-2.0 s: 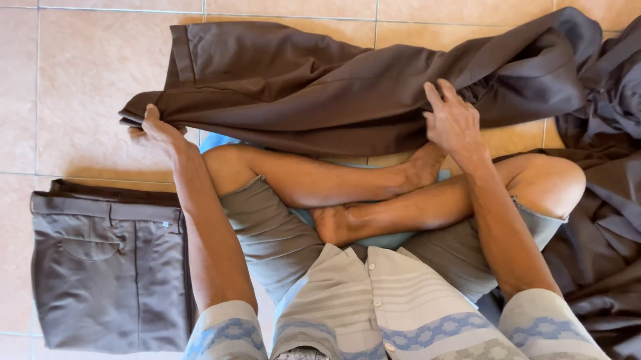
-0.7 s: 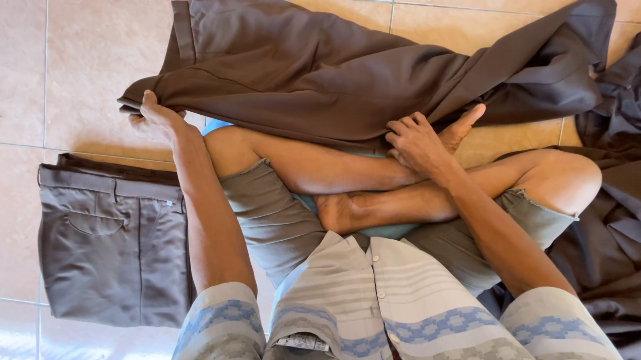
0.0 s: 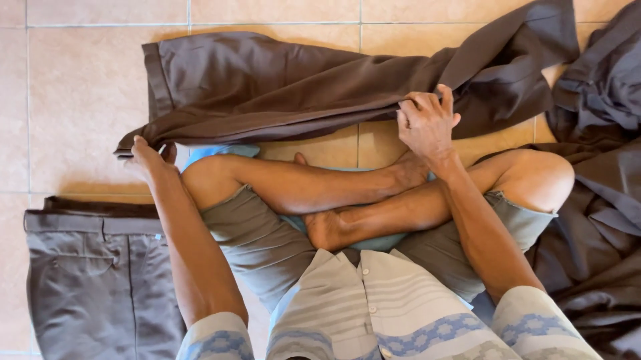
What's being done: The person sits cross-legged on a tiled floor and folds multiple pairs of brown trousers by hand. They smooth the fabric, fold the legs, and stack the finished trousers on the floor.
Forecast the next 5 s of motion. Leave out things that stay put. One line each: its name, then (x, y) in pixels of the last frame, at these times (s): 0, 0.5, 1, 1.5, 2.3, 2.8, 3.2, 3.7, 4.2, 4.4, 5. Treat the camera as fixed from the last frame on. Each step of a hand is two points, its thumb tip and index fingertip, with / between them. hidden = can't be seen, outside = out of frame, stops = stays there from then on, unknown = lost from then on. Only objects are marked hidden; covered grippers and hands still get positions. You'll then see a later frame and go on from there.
brown trousers: (340, 88) (337, 82) (245, 59) (261, 83) (298, 75) (280, 67) (280, 72) (284, 76) (286, 77) (289, 75) (261, 81)
left hand: (136, 136)/(133, 155) (362, 99)/(362, 77) (178, 50)/(177, 29) (171, 40)/(172, 32) (217, 136)/(215, 126) (271, 120)/(257, 92) (287, 131)/(285, 116) (290, 118)/(292, 117) (303, 125)/(292, 115) (302, 130)/(283, 98) (311, 134)/(320, 105)
right hand: (401, 106)/(404, 110) (394, 79)/(395, 82) (375, 88)/(383, 84) (406, 106)/(409, 98) (407, 128)/(414, 117) (444, 83)/(452, 77) (447, 91)/(452, 92) (455, 97)/(456, 101) (460, 94)/(464, 102) (463, 94)/(470, 98) (426, 43)/(434, 34)

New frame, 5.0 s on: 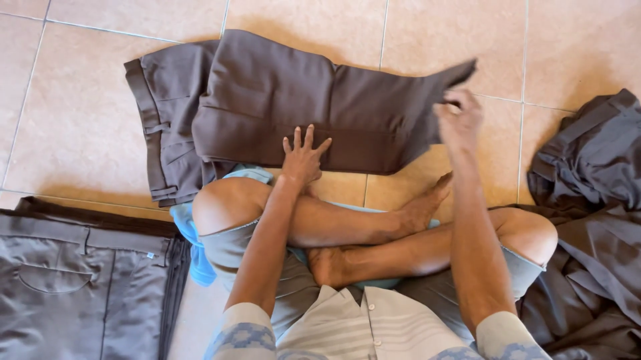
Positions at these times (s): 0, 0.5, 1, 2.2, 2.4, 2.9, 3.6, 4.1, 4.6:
brown trousers: (280, 112) (262, 111) (312, 111) (312, 112) (304, 117) (297, 111) (299, 111) (305, 116) (323, 118)
left hand: (318, 168)/(330, 141) (317, 169)/(317, 155) (333, 141)/(324, 143) (324, 139)/(320, 131) (320, 139)/(313, 134) (322, 150)/(315, 126) (313, 134)/(310, 138) (320, 142)/(314, 144) (340, 158)/(344, 137)
right hand: (437, 105)/(445, 98) (383, 130)/(393, 137) (473, 135)/(480, 138) (391, 127)/(396, 122) (339, 130)/(341, 115) (433, 138)/(443, 141) (433, 134)/(438, 138) (435, 146)/(442, 147) (466, 133)/(474, 130)

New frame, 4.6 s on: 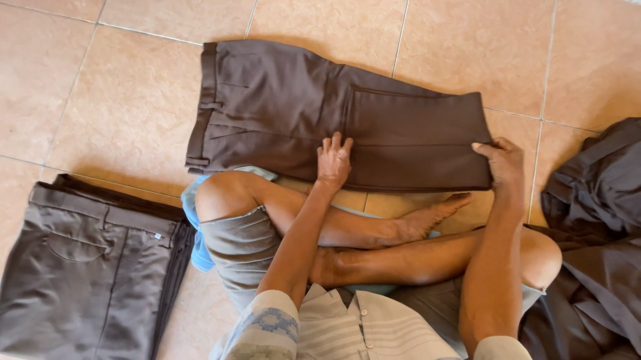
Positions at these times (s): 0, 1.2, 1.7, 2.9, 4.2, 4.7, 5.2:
brown trousers: (330, 122) (298, 113) (345, 120) (342, 117) (344, 115) (345, 117) (354, 114)
left hand: (345, 162)/(350, 142) (274, 120)/(256, 118) (329, 128)/(320, 122) (308, 131)/(291, 112) (288, 138)/(254, 128) (290, 143)/(280, 135) (332, 155)/(324, 150)
right hand: (472, 146)/(481, 144) (359, 143)/(372, 148) (420, 146)/(422, 158) (308, 144)/(315, 123) (360, 157)/(380, 135) (357, 154)/(379, 138) (311, 135)/(327, 128)

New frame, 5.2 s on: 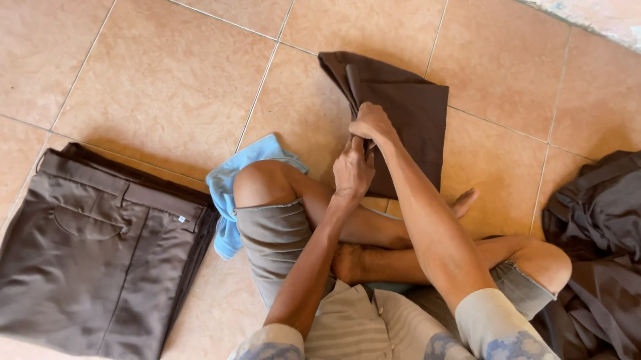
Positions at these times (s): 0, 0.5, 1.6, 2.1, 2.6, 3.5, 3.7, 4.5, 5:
brown trousers: (396, 115) (409, 74) (388, 115) (397, 123) (399, 120) (378, 113) (383, 112) (384, 117) (384, 117)
left hand: (370, 153)/(363, 147) (378, 135)/(354, 100) (334, 152)/(316, 148) (336, 136)/(328, 150) (307, 83)/(303, 91) (319, 127)/(311, 103) (338, 120)/(319, 95) (382, 162)/(346, 121) (374, 154)/(342, 121)
right hand: (348, 131)/(362, 125) (444, 55)/(459, 36) (445, 158)/(472, 150) (405, 166)/(413, 158) (385, 208)/(376, 206) (393, 195)/(392, 189) (436, 164)/(438, 173) (406, 148)/(423, 131) (417, 156)/(431, 155)

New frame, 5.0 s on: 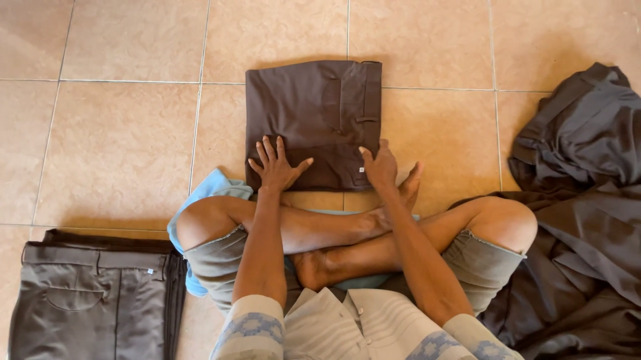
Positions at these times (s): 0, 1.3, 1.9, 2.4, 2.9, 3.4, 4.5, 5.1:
brown trousers: (314, 125) (314, 125) (314, 125) (314, 125) (314, 125) (316, 126) (270, 154) outside
left hand: (314, 161)/(279, 138) (294, 146)/(275, 129) (293, 144)/(272, 128) (288, 138)/(261, 120) (307, 164)/(275, 133) (273, 142)/(246, 138) (192, 172)/(181, 170) outside
right hand: (364, 148)/(380, 142) (352, 150)/(370, 129) (366, 146)/(391, 128) (348, 147)/(366, 122) (331, 178)/(339, 146) (363, 139)/(388, 140) (333, 107)/(338, 102) (9, 285)/(38, 256)

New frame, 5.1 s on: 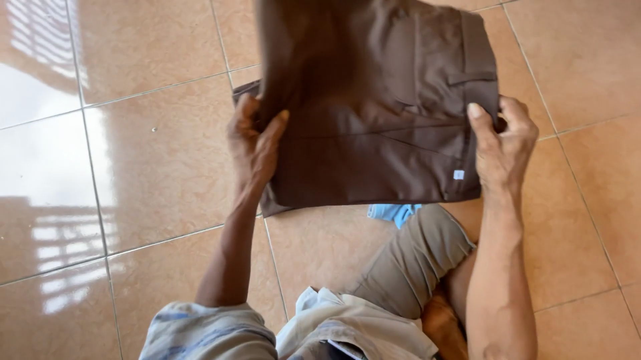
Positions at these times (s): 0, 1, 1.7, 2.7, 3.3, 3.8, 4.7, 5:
brown trousers: (376, 105) (310, 119) (310, 119) hidden hidden hidden hidden hidden
left hand: (282, 113)/(260, 125) (293, 151)/(263, 132) (306, 157)/(274, 136) outside outside outside outside outside
right hand: (475, 106)/(483, 108) (359, 132)/(376, 112) (374, 134)/(396, 112) outside outside outside outside outside

